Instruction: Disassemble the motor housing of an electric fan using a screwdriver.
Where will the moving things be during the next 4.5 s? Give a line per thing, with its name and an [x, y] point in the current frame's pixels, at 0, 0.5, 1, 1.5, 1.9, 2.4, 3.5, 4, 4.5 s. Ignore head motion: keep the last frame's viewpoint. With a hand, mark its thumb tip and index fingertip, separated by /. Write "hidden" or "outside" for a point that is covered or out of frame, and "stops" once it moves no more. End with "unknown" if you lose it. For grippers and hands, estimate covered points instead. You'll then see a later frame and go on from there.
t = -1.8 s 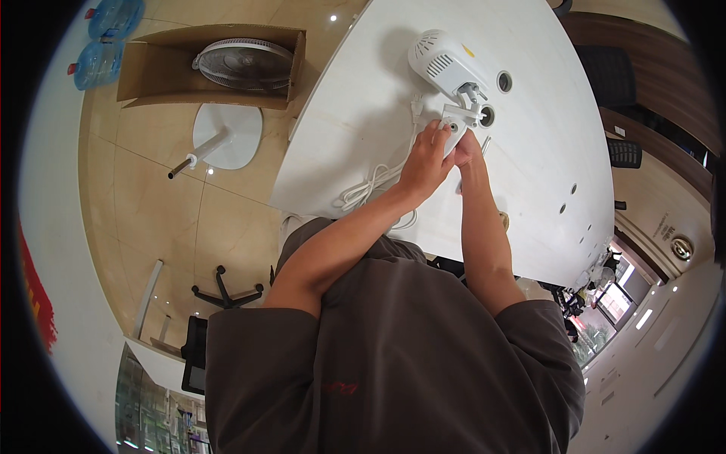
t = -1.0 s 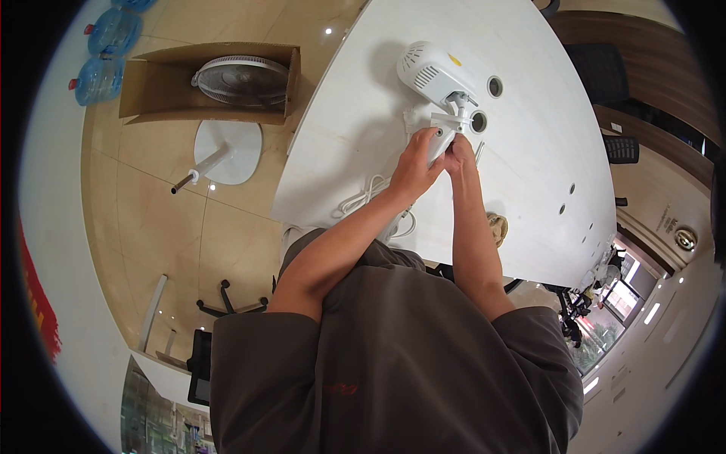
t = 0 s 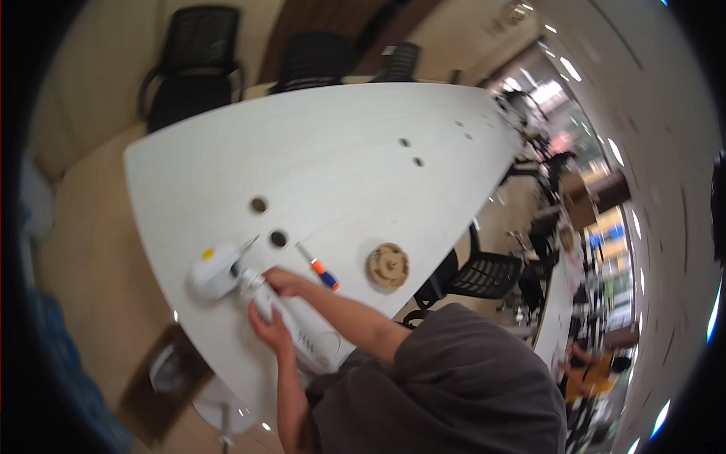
white fan motor with control column: [253, 284] [249, 275] [244, 275] [241, 274] [232, 284] [254, 269] [285, 247] [285, 255] [270, 262]
left hand: [271, 309]/[252, 305] [265, 298]/[247, 292] [261, 298]/[243, 292] [255, 297]/[237, 293] [251, 304]/[233, 301] [227, 281]/[235, 285] [244, 256]/[239, 262] [278, 260]/[288, 257] [248, 305]/[245, 298]
right hand: [262, 291]/[256, 289] [256, 274]/[255, 274] [256, 275]/[258, 275] [264, 261]/[264, 263] [251, 287]/[247, 280] [266, 269]/[261, 274] [284, 271]/[290, 257] [283, 280]/[297, 252] [276, 279]/[273, 272]

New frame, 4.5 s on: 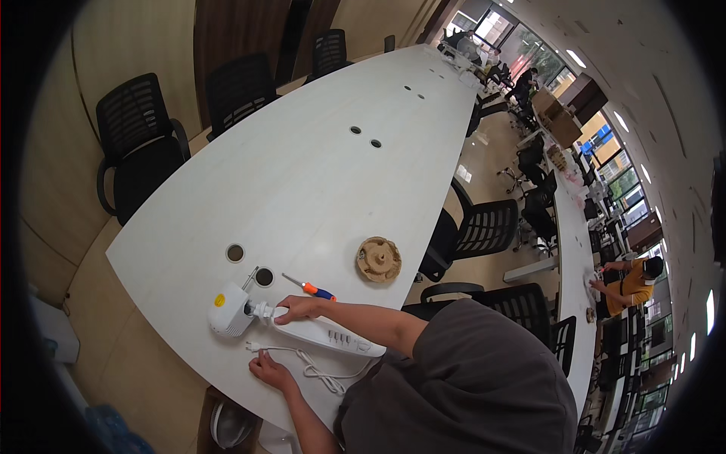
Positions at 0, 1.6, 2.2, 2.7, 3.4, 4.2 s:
white fan motor with control column: [264, 311] [274, 304] stops
left hand: [265, 355]/[259, 350] [301, 312]/[282, 313] [306, 306]/[293, 307] [307, 305]/[288, 307] stops
right hand: [276, 324]/[272, 318] [289, 292]/[285, 291] [297, 311]/[295, 307] [292, 310]/[291, 307] [292, 314]/[291, 312] [298, 310]/[301, 305]

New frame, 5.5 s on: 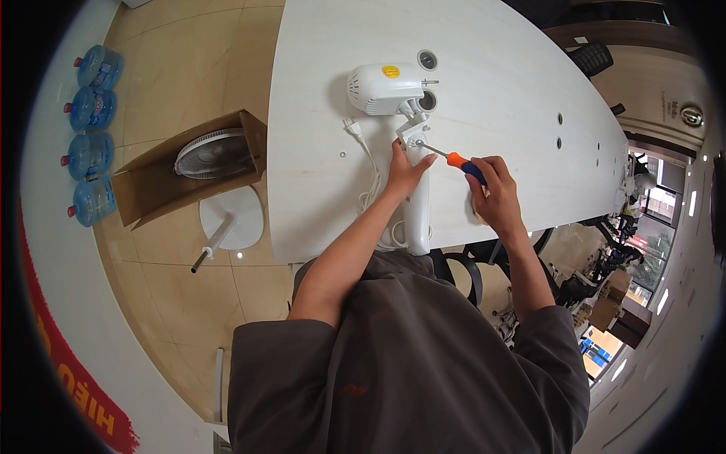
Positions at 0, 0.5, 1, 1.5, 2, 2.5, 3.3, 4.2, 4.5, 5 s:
orange and blue screwdriver: [456, 160] [454, 159] [452, 151] [450, 149] [454, 151] [449, 155] [450, 147] [450, 149] [449, 148] [443, 143]
right hand: [470, 176]/[475, 162] [461, 174]/[478, 156] [463, 173]/[480, 152] [455, 161]/[477, 140] [463, 160]/[481, 143] [466, 175]/[471, 154] [466, 156]/[483, 138] [463, 157]/[478, 140] [464, 157]/[480, 142] [459, 146]/[476, 134]

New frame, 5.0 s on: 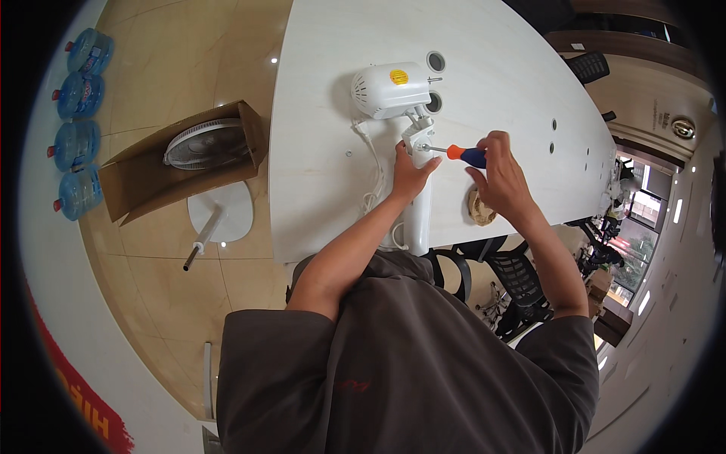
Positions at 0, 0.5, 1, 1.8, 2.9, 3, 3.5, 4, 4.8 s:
orange and blue screwdriver: [456, 152] [456, 158] [458, 154] [454, 155] [445, 144] [443, 142] [477, 160] [431, 177] [412, 143]
small metal nut: [349, 154] [349, 154] [349, 154] [349, 154] [349, 154] [349, 154] [344, 137] [339, 120] hidden
left hand: [439, 160]/[411, 142] [439, 160]/[411, 142] [439, 160]/[410, 143] [438, 159]/[409, 142] [357, 158]/[347, 142] [351, 159]/[344, 147] [343, 158]/[339, 157] [337, 115]/[334, 110] [362, 60]/[365, 55]
right hand: [469, 155]/[486, 144] [463, 172]/[479, 155] [469, 169]/[486, 158] [461, 168]/[478, 150] [450, 150]/[466, 140] [448, 147]/[464, 136] [487, 146]/[494, 147] [405, 155]/[410, 142] [396, 162]/[402, 133]

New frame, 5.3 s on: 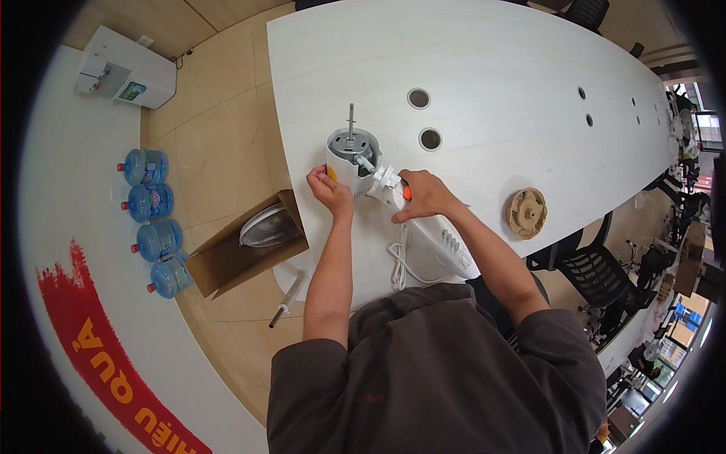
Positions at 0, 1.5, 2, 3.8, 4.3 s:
white fan motor with control column: [385, 178] [350, 210] [357, 211] [373, 196] [363, 201]
orange and blue screwdriver: [407, 193] [399, 226] [398, 253] [437, 241] [436, 241]
small metal nut: hidden hidden [317, 234] hidden [363, 218]
left hand: [322, 173]/[323, 169] [356, 211]/[366, 208] [320, 236]/[312, 232] [367, 228]/[373, 211] [359, 229]/[333, 223]
right hand: [397, 221]/[404, 187] [380, 247]/[387, 211] [387, 261]/[392, 235] [393, 249]/[401, 236] [393, 248]/[400, 234]

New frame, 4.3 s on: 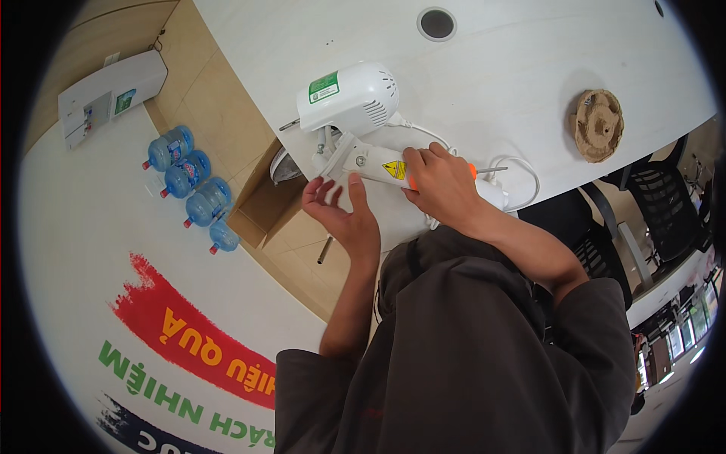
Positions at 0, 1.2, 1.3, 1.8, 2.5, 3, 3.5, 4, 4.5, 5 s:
white fan motor with control column: [345, 148] [360, 135] [360, 134] [392, 106] [409, 98] [412, 92] [404, 96] stops
orange and blue screwdriver: [470, 171] [418, 171] [418, 168] [461, 123] [463, 122] [470, 112] [466, 159] [444, 166] [454, 169] [455, 170]
left hand: [355, 178]/[323, 177] [368, 150]/[381, 130] [370, 148]/[382, 127] [380, 137]/[405, 105] [401, 140]/[416, 96] [418, 137]/[414, 96] [427, 127]/[412, 92] stops
right hand: [412, 185]/[417, 167] [400, 185]/[388, 136] [398, 180]/[386, 135] [428, 118]/[411, 99] [438, 107]/[428, 92] [443, 93]/[442, 81] [497, 165]/[520, 125] [457, 182]/[488, 153] [466, 186]/[494, 171] [466, 188]/[496, 181]

